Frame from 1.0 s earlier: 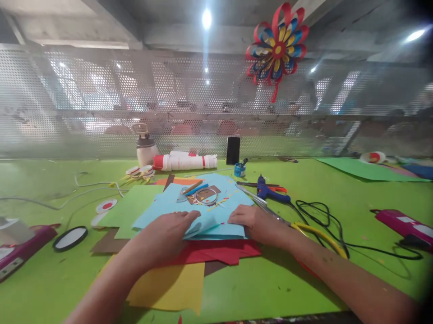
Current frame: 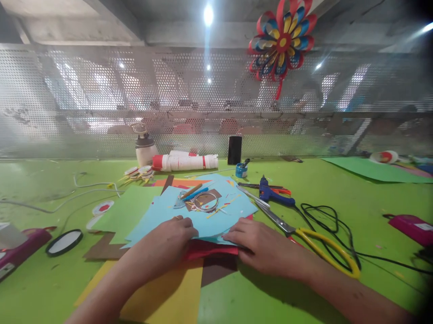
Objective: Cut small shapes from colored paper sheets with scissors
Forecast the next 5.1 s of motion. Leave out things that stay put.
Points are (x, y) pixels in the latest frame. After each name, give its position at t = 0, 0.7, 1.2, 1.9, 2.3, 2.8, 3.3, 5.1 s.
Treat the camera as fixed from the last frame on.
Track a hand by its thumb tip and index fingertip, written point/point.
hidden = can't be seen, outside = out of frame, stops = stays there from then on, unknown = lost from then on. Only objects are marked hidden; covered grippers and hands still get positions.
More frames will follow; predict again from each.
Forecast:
stack of blue, red and brown paper sheets: (198, 221) (198, 213) (206, 211) (211, 206) (212, 206) (206, 206) (203, 206) (202, 205)
left hand: (190, 239)/(193, 247) (190, 233)/(194, 242) (188, 217)/(192, 222) (198, 228)/(197, 220) (194, 222)/(191, 220) (189, 223)/(188, 222) (190, 222)/(189, 217) (190, 219)/(188, 217)
right hand: (238, 249)/(224, 246) (234, 228)/(226, 230) (239, 257)/(236, 247) (236, 213)/(235, 216) (235, 209)/(232, 203) (198, 234)/(198, 235) (196, 236)/(200, 238) (194, 265)/(188, 268)

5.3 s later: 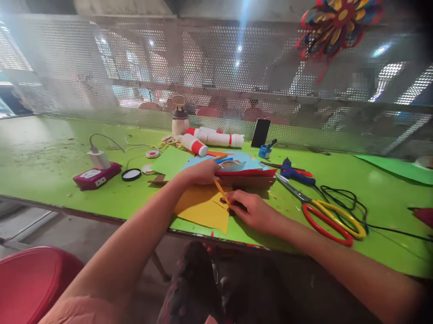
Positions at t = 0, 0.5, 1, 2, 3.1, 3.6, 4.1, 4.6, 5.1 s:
stack of blue, red and brown paper sheets: (233, 171) (224, 174) (224, 174) (217, 175) (222, 171) stops
narrow yellow paper strip: (222, 192) (229, 186) (231, 189) (240, 168) (226, 172) (218, 163) (219, 167) (221, 169) (224, 174)
short stack of red and white paper cups: (195, 145) (195, 145) (195, 145) (195, 145) (195, 145) (191, 142) (197, 144) (209, 148) (209, 148)
left hand: (224, 183)/(220, 183) (212, 198)/(216, 197) (232, 210)/(230, 210) (226, 197)/(236, 199) (231, 160)/(230, 167) (219, 153)/(221, 160) (220, 156)/(221, 162) (223, 158)/(224, 166) (224, 161)/(225, 171)
right hand: (231, 206)/(226, 206) (235, 200)/(237, 204) (235, 200)/(238, 205) (243, 180)/(246, 184) (231, 171)/(235, 179) (195, 143)/(195, 139) (200, 146)/(201, 141) (221, 134)/(222, 130) unknown

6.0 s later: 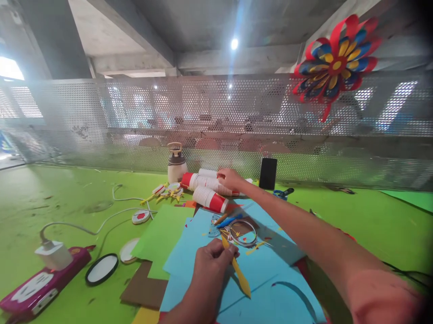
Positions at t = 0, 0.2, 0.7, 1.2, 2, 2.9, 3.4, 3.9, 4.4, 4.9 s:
narrow yellow paper strip: (236, 266) (236, 266) (237, 268) (238, 267) (236, 264) (238, 266) (237, 269) (244, 272) (283, 243) (255, 252)
short stack of red and white paper cups: (210, 200) (204, 197) (235, 168) hidden hidden (211, 174) (219, 176) stops
left hand: (237, 243)/(238, 253) (236, 245)/(238, 255) (237, 245)/(239, 257) (239, 247)/(241, 261) (241, 248)/(243, 260) (239, 249)/(243, 262) (237, 246)/(239, 257) (250, 256)/(250, 261) (243, 248)/(250, 255) (246, 259)/(238, 246)
right hand: (216, 185)/(215, 179) (210, 199)/(210, 193) (235, 167)/(235, 162) unknown

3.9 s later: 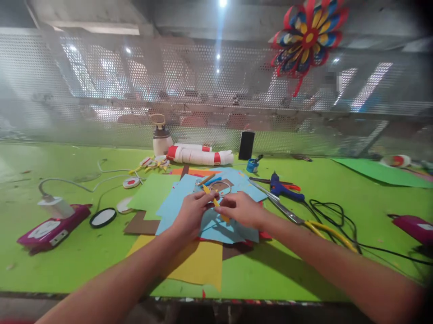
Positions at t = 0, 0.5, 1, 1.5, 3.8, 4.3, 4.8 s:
narrow yellow paper strip: (216, 203) (244, 186) (227, 197) (225, 207) stops
left hand: (220, 192)/(220, 196) (215, 189)/(221, 194) (218, 199)/(214, 193) (210, 193)/(210, 190) unknown
right hand: (215, 209)/(223, 215) (239, 189)/(240, 198) (232, 205)/(232, 210) (231, 201)/(229, 201) (231, 203)/(234, 208) (232, 205)/(233, 210) (233, 207)/(234, 211)

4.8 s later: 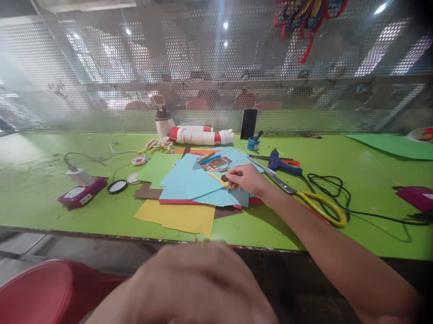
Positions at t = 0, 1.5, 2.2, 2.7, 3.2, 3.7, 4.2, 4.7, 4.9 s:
right hand: (226, 178)/(227, 181) (220, 189)/(222, 195) (230, 209)/(234, 211) (234, 209)/(231, 210) (246, 226)/(241, 228) (245, 220)/(247, 223) (245, 217)/(244, 220) (251, 201)/(249, 204) (250, 191)/(249, 194)

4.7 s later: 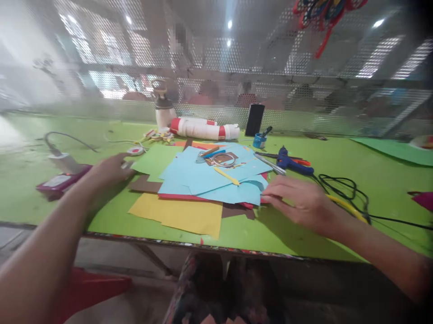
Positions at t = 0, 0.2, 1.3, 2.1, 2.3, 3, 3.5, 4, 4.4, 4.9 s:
stack of blue, red and brown paper sheets: (213, 176) (215, 177) (212, 173) (212, 168) (212, 165) (210, 163) (209, 163) (220, 160) (230, 161) (234, 162)
yellow paper sheet: (181, 214) (181, 214) (181, 214) (181, 214) (181, 214) (188, 211) (197, 197) (199, 177) (199, 169) (197, 165)
left hand: (136, 168)/(133, 158) (135, 171)/(131, 156) (134, 185)/(136, 183) (141, 169)/(141, 170) (144, 166)/(141, 168) (167, 232)/(176, 216) (173, 202)/(174, 206) (185, 168)/(183, 170) (186, 157)/(185, 159) (185, 155)/(184, 158)
right hand: (267, 198)/(264, 203) (265, 187)/(263, 192) (267, 171)/(264, 176) (249, 190)/(247, 183) (245, 193)/(241, 171) (244, 177)/(242, 180) (244, 178)/(242, 180) (246, 177)/(243, 178) (244, 201)/(241, 194) (231, 212)/(230, 214)

